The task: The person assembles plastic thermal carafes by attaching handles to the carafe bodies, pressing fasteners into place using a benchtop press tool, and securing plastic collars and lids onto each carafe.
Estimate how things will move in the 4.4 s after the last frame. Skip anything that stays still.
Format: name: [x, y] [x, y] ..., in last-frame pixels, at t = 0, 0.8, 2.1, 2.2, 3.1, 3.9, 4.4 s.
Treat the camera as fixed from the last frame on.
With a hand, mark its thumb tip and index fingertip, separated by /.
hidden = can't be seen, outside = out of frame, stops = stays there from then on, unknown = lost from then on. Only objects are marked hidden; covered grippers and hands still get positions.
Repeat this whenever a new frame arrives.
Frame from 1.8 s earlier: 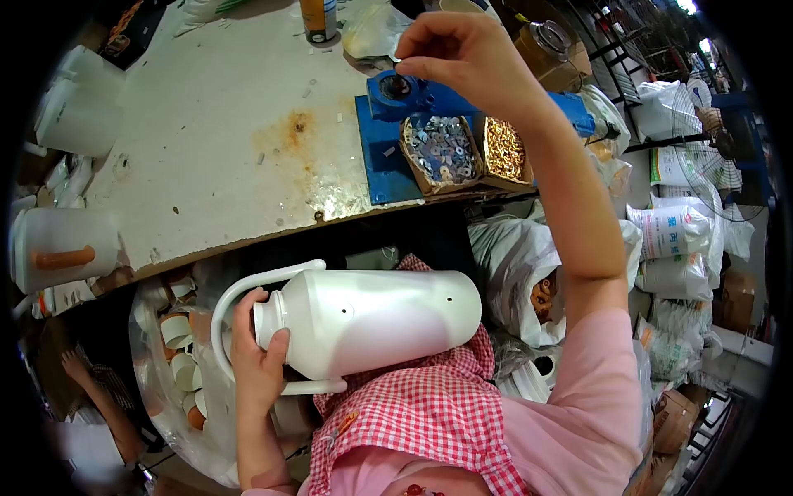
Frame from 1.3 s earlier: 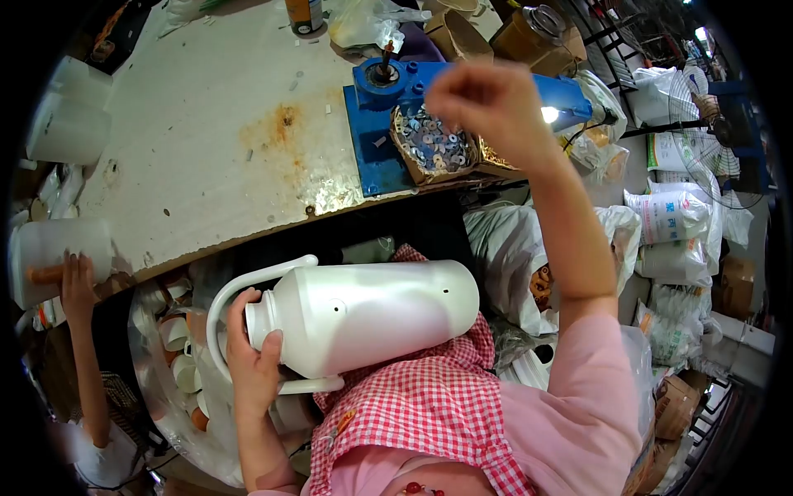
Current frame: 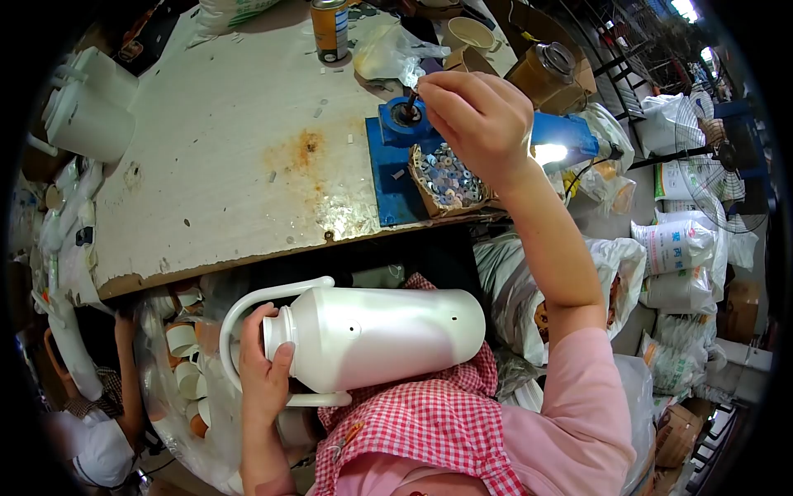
white plastic carafe body: [378, 335] [263, 243] [463, 129] [465, 129] [454, 117] [470, 139] [476, 149]
left hand: [290, 343]/[269, 309] [135, 335]/[138, 319] [317, 117]/[326, 107] [317, 117]/[324, 104] [410, 87]/[394, 57] [466, 128]/[421, 72] [467, 131]/[418, 75]
right hand: [434, 97]/[431, 90] [354, 237]/[353, 216] [564, 155]/[556, 153] [560, 156]/[552, 154] [524, 311]/[531, 316] [462, 351]/[456, 334] [412, 375]/[399, 354]

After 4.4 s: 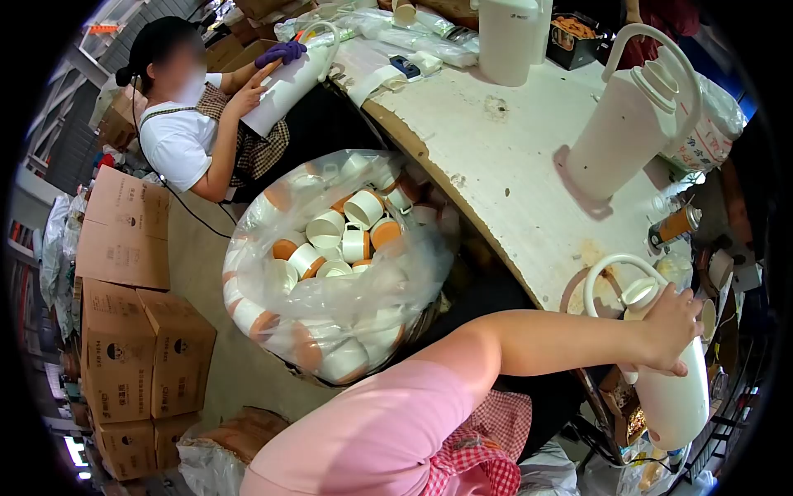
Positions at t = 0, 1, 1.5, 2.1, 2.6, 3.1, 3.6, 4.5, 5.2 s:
white plastic carafe body: [670, 387] [666, 382] [661, 381] [663, 383] [671, 383] [674, 380] [675, 390] [553, 296] [548, 343]
orange plastic handle: hidden [697, 408] [692, 393] [697, 401] [705, 338] [703, 339] [717, 378] [589, 201] [563, 271]
left hand: [679, 376]/[692, 329] [679, 362]/[692, 328] [679, 355]/[688, 325] [678, 358]/[686, 327] [677, 359]/[694, 323] [675, 361]/[697, 325] [701, 380]/[714, 347] [572, 195]/[553, 187] [543, 269]/[530, 241]
right hand: [484, 445]/[489, 425] [713, 334]/[700, 346] [708, 328]/[695, 341] [699, 326]/[699, 338] [690, 330]/[703, 349] [689, 333]/[702, 345] [699, 428]/[694, 419] [643, 413]/[642, 413] [647, 414]/[648, 412]

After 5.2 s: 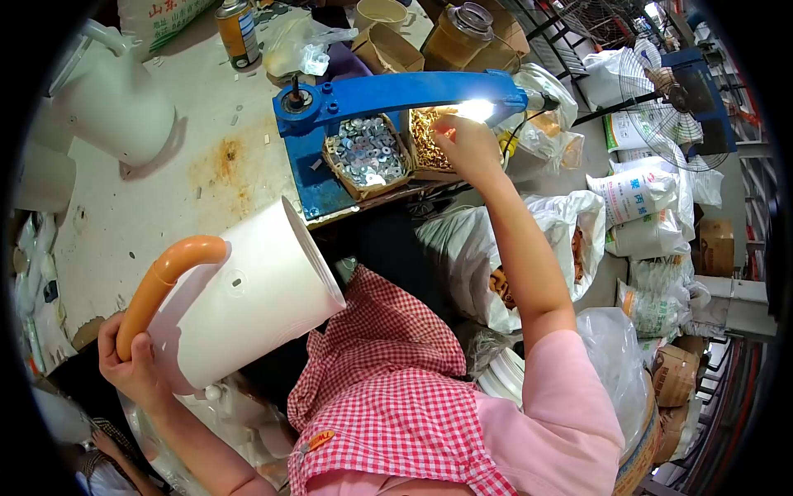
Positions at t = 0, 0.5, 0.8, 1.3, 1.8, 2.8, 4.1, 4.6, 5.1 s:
white plastic carafe body: [242, 298] [237, 312] [232, 310] [224, 315] [219, 317] [229, 304] [172, 191] [248, 112] [247, 126]
orange plastic handle: [159, 275] [174, 294] [171, 284] [164, 292] [164, 287] [168, 280] [100, 148] [183, 58] [217, 40]
left hand: [137, 331]/[126, 316] [162, 329]/[137, 325] [160, 321]/[139, 319] [155, 335]/[131, 327] [157, 325]/[138, 322] [151, 321]/[133, 315] [73, 212]/[59, 224] [148, 98]/[118, 108] [180, 65]/[158, 82]
right hand: [437, 134]/[436, 130] [429, 137]/[434, 117] [414, 118]/[418, 116] [295, 68]/[299, 72] [310, 74]/[316, 70] [381, 156]/[383, 150] [255, 156]/[252, 124] [341, 99]/[333, 78] [337, 96]/[325, 89]

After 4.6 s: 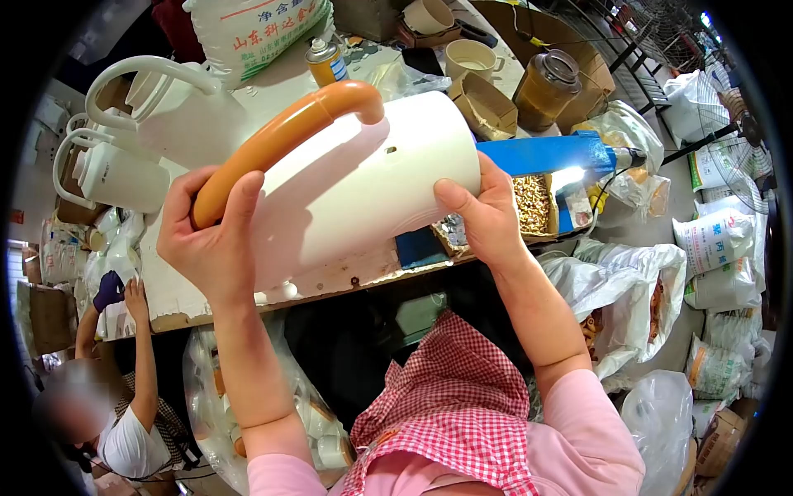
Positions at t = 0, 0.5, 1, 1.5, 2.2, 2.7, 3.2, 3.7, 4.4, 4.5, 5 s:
white plastic carafe body: [353, 192] [352, 201] [359, 200] [369, 201] [372, 206] [369, 204] [370, 211] [334, 191] [446, 410] [430, 395] [381, 380]
orange plastic handle: [283, 131] [314, 112] [388, 122] [403, 135] [407, 137] [407, 139] [401, 143] [321, 146] [398, 425] [379, 412] [323, 406]
white threaded base cap: hidden hidden hidden hidden hidden hidden hidden hidden [623, 416] [618, 360] [511, 323]
left hand: [252, 170]/[221, 173] [280, 138]/[259, 146] [384, 121]/[353, 125] [391, 137]/[361, 140] [392, 131]/[365, 145] [395, 145]/[363, 138] [381, 134]/[372, 131] [315, 145]/[317, 136] [405, 426]/[399, 405] [382, 418]/[374, 395] [341, 425]/[328, 405]
right hand: [440, 183]/[431, 152] [436, 181]/[424, 163] [439, 176]/[420, 166] [438, 173]/[417, 164] [445, 172]/[424, 158] [443, 171]/[423, 157] [447, 180]/[439, 175] [537, 267]/[560, 239] [599, 411]/[616, 397] [612, 384]/[635, 367] [497, 369]/[511, 341]

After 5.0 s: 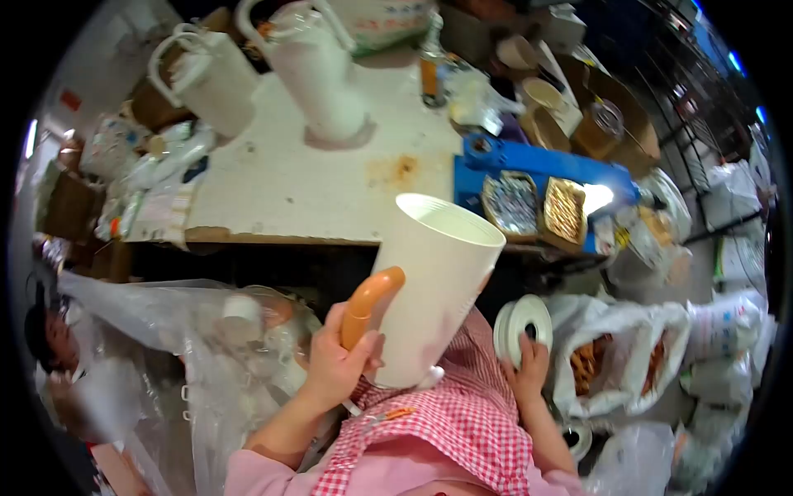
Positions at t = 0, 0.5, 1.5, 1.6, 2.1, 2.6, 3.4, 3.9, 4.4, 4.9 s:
white plastic carafe body: [428, 291] [469, 320] [407, 312] [324, 271] [172, 165] [190, 164] stops
white plastic carafe body: [316, 77] [316, 77] [316, 77] [316, 77] [316, 77] [306, 70] [440, 338] [439, 329] [435, 326] [431, 324]
orange plastic handle: [365, 304] [423, 342] [330, 308] [242, 267] [180, 181] [202, 163] stops
white threaded base cap: [523, 331] [545, 271] [514, 232] [443, 197] [224, 187] stops
small brass rivet: hidden hidden hidden hidden hidden hidden hidden [551, 200] [549, 196] [492, 130]
left hand: [371, 333]/[366, 312] [417, 361]/[420, 328] [328, 332]/[325, 297] [238, 294]/[233, 255] [195, 192]/[197, 187] [266, 20]/[255, 11] [372, 320]/[355, 291] [367, 310]/[354, 282] [370, 307]/[355, 277] [366, 307]/[350, 277]
right hand: [504, 362]/[524, 335] [547, 328]/[558, 268] [563, 233]/[525, 217] [571, 224]/[525, 216] [534, 272]/[518, 270] [423, 256]/[416, 249] [569, 247]/[570, 246] [556, 206]/[556, 199] [546, 197]/[549, 192] [495, 128]/[489, 124]

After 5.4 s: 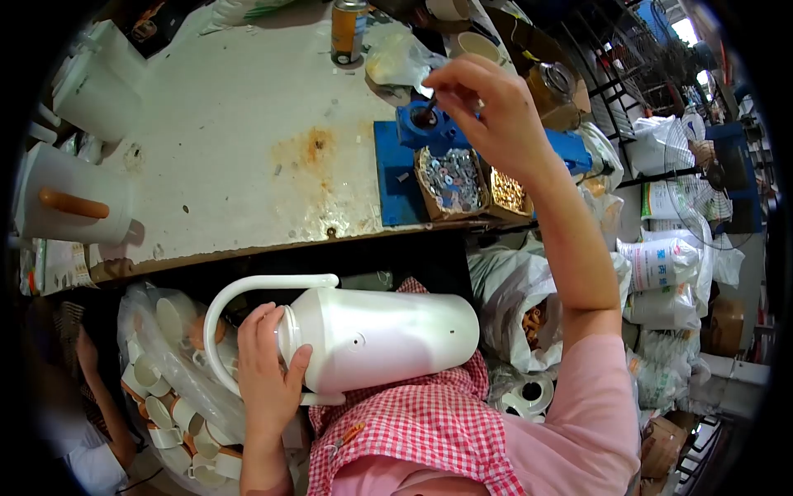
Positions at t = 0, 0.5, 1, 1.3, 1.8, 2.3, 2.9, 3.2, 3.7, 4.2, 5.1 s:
white plastic carafe body: [382, 337] [380, 339] [380, 336] [382, 335] [380, 334] [288, 302] [421, 139] [448, 144] [454, 145] [453, 146] [429, 115]
small metal washer: hidden hidden [453, 175] [469, 158] [437, 93] [437, 96] hidden hidden hidden hidden hidden
left hand: [309, 346]/[279, 311] [308, 349]/[284, 310] [304, 341]/[284, 301] [306, 341]/[283, 304] [305, 338]/[283, 303] [150, 355]/[157, 329] [295, 104]/[305, 88] [329, 105]/[338, 89] [338, 101]/[349, 89] [345, 106]/[355, 95] [433, 96]/[417, 62]
right hand: [445, 94]/[434, 82] [457, 182]/[451, 173] [459, 180]/[456, 174] [473, 163]/[471, 155] [452, 104]/[451, 97] [430, 260]/[414, 246] [546, 132]/[543, 120] [562, 142]/[559, 129] [564, 143]/[562, 131] [562, 140]/[558, 131] [519, 313]/[522, 308]

